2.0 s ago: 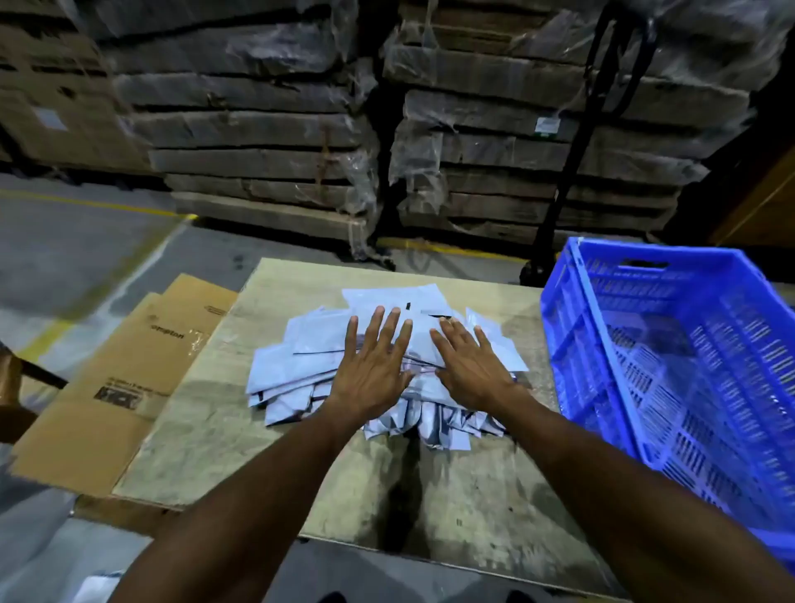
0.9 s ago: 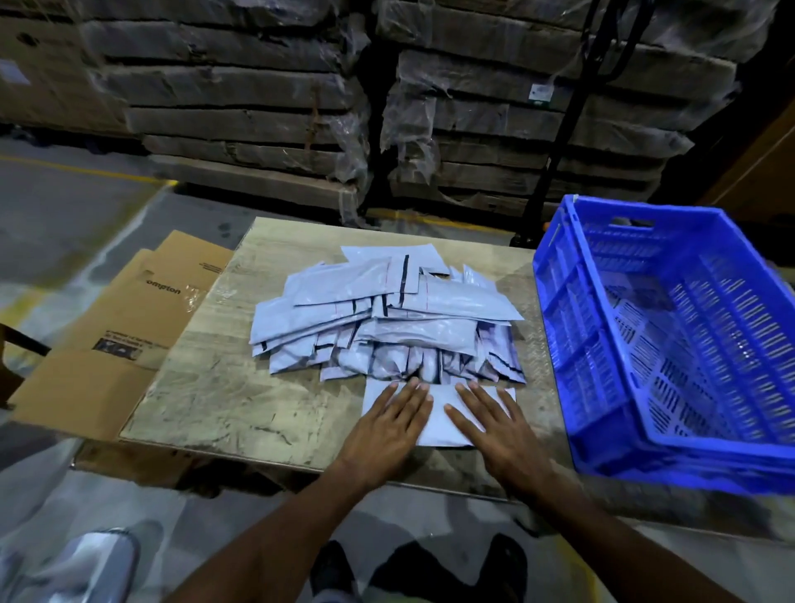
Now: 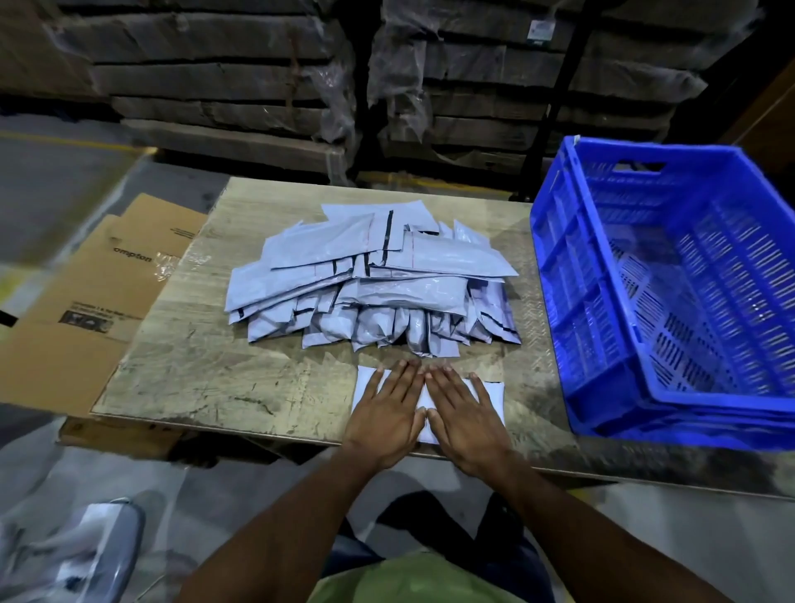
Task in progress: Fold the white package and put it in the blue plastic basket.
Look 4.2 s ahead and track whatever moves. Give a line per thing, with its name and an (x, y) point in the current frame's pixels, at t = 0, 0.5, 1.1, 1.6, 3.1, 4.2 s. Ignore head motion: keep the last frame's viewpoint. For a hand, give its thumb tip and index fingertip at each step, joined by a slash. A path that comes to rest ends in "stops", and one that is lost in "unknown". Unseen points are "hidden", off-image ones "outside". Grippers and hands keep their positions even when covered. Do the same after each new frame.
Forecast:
left hand: (422, 408)/(415, 374) (421, 409)/(416, 374) (425, 412)/(414, 377) (401, 418)/(393, 381) (419, 423)/(414, 392) (372, 437)/(391, 402)
right hand: (432, 409)/(433, 378) (431, 408)/(431, 377) (449, 420)/(455, 386) (424, 427)/(420, 393) (439, 426)/(432, 390) (466, 436)/(426, 402)

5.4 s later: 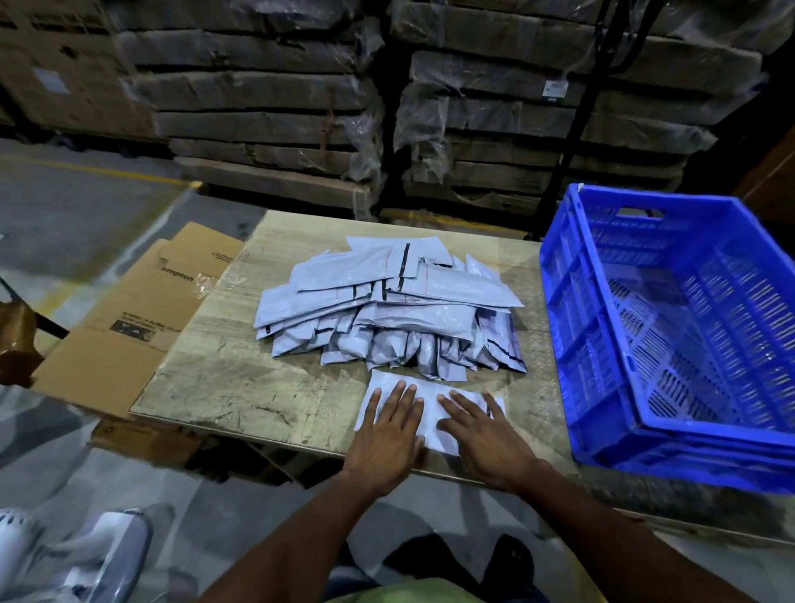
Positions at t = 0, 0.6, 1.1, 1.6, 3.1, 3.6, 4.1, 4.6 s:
white plastic mailer package: (430, 413) (424, 422) (422, 422) (421, 422) (488, 301) (685, 221) (600, 309) hidden
left hand: (416, 437)/(410, 408) (428, 431)/(421, 400) (429, 434)/(424, 398) (407, 436)/(404, 396) (442, 435)/(433, 386) (514, 418)/(492, 374) (529, 418)/(499, 378) (527, 422)/(500, 385)
right hand: (462, 461)/(447, 440) (450, 434)/(435, 406) (440, 437)/(443, 400) (431, 449)/(436, 401) (506, 339)/(488, 312) (691, 243)/(675, 219) (601, 344)/(585, 320) (596, 343)/(591, 294)

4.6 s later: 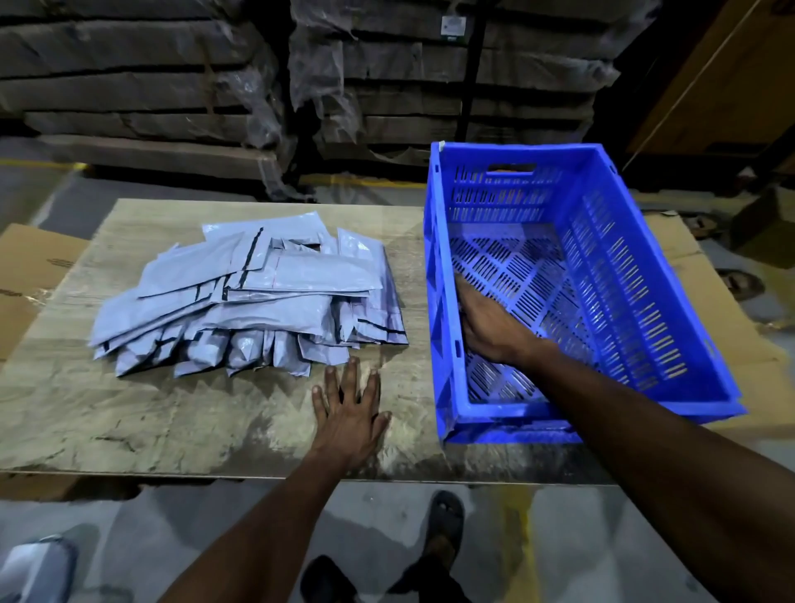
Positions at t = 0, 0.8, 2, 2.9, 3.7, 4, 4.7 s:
white mailer package with black stripe: (304, 274) (304, 274) (298, 270) (295, 415) (292, 426) stops
left hand: (388, 410)/(372, 370) (363, 424)/(351, 392) (282, 421)/(266, 387) (194, 454)/(185, 410) (274, 433)/(275, 397) (274, 437)/(276, 399) (254, 438)/(254, 399)
right hand: (456, 318)/(446, 267) (477, 276)/(459, 235) (336, 287)/(330, 280) (333, 463)/(301, 444) (285, 431)/(287, 395) (286, 435)/(294, 398) (260, 440)/(271, 406)

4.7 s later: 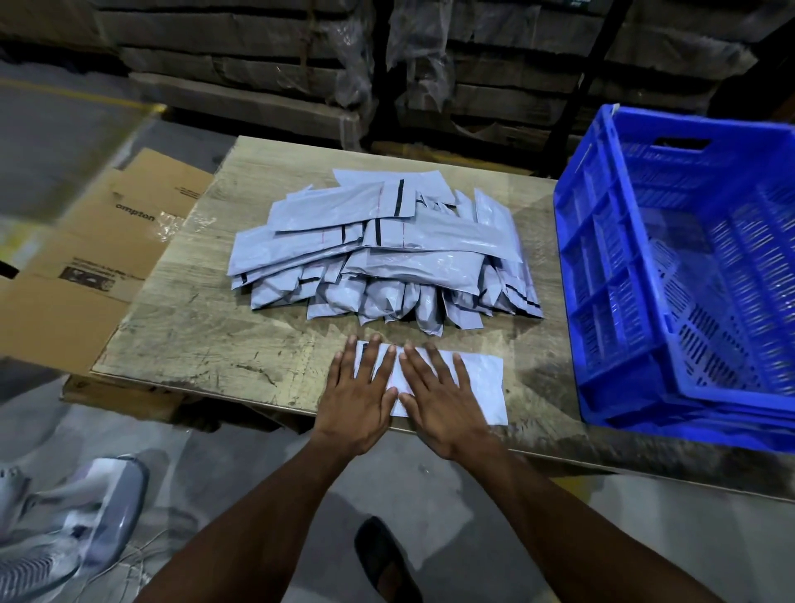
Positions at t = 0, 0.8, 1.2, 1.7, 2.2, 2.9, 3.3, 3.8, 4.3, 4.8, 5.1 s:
white mailer package with black stripe: (426, 383) (426, 381) (427, 371) (402, 368) (428, 365) (413, 386) (415, 387) (420, 377) (433, 377) (473, 355) (573, 247)
left hand: (389, 388)/(385, 351) (395, 390)/(396, 351) (394, 409)/(400, 360) (368, 384)/(374, 342) (384, 380)/(373, 334) (403, 395)/(402, 361) (396, 400)/(389, 359) (398, 395)/(394, 350) (372, 388)/(400, 350) (425, 401)/(404, 348) (478, 403)/(464, 355)
right hand: (404, 391)/(405, 359) (431, 421)/(432, 403) (439, 397)/(442, 399) (427, 400)/(423, 397) (461, 370)/(446, 366) (412, 405)/(414, 370) (430, 412)/(440, 367) (429, 414)/(408, 387) (433, 419)/(420, 418) (503, 392)/(474, 370) (583, 280)/(564, 241)

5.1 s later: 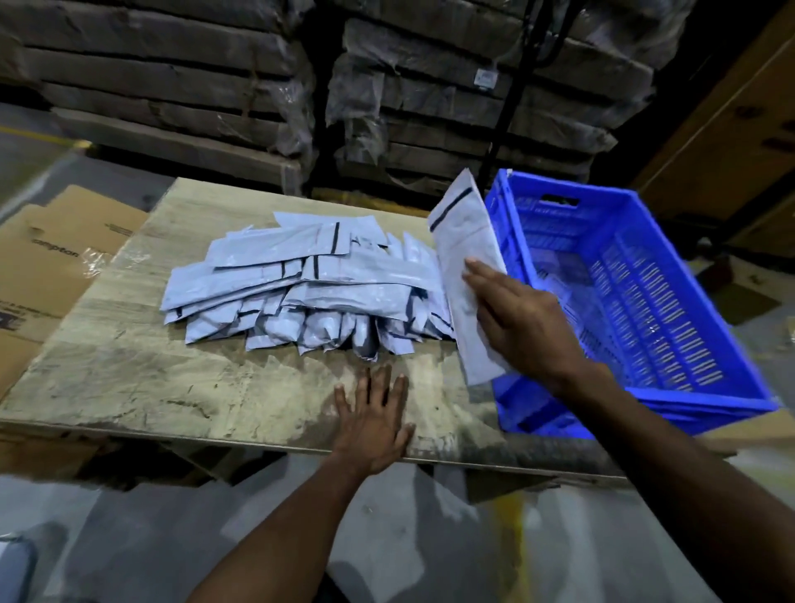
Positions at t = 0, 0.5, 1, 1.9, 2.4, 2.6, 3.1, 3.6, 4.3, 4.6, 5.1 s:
white mailer package with black stripe: (470, 276) (587, 226) (558, 309) (535, 295) hidden hidden hidden hidden hidden hidden hidden
white mailer package with black stripe: (368, 271) (368, 271) (368, 271) (368, 271) (368, 271) (368, 271) (364, 270) (349, 336) (364, 399) (365, 403) (366, 406)
left hand: (411, 421)/(398, 378) (448, 404)/(432, 369) (466, 393)/(441, 359) (463, 396)/(442, 357) (396, 414)/(390, 390) (368, 415)/(366, 388) (346, 415)/(334, 380) (325, 418)/(301, 391) (290, 400)/(288, 377) (348, 395)/(342, 372) (348, 408)/(343, 375)
right hand: (482, 303)/(467, 273) (601, 240)/(585, 211) (560, 314)/(547, 302) (536, 299)/(536, 275) (497, 245)/(489, 228) (432, 269)/(425, 254) (424, 294)/(391, 262) (407, 358)/(372, 341) (410, 441)/(385, 418) (361, 405)/(357, 383) (359, 412)/(359, 382)

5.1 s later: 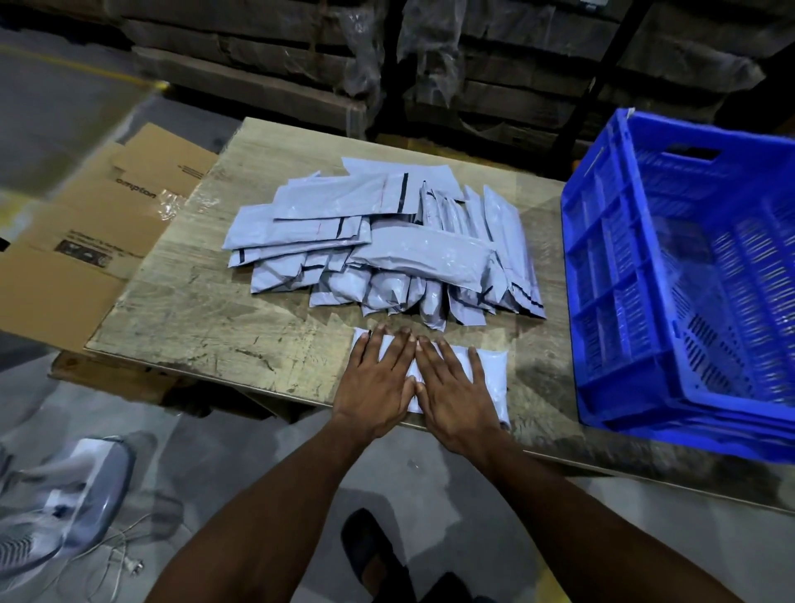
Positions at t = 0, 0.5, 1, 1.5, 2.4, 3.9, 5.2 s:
left hand: (411, 377)/(407, 341) (410, 379)/(408, 343) (390, 373)/(386, 340) (391, 377)/(388, 346) (404, 383)/(399, 346) (412, 399)/(398, 341) (382, 373)/(378, 335)
right hand: (422, 383)/(423, 350) (442, 389)/(460, 352) (456, 388)/(472, 349) (429, 391)/(438, 352) (433, 387)/(437, 354) (452, 398)/(455, 400) (427, 389)/(421, 372)

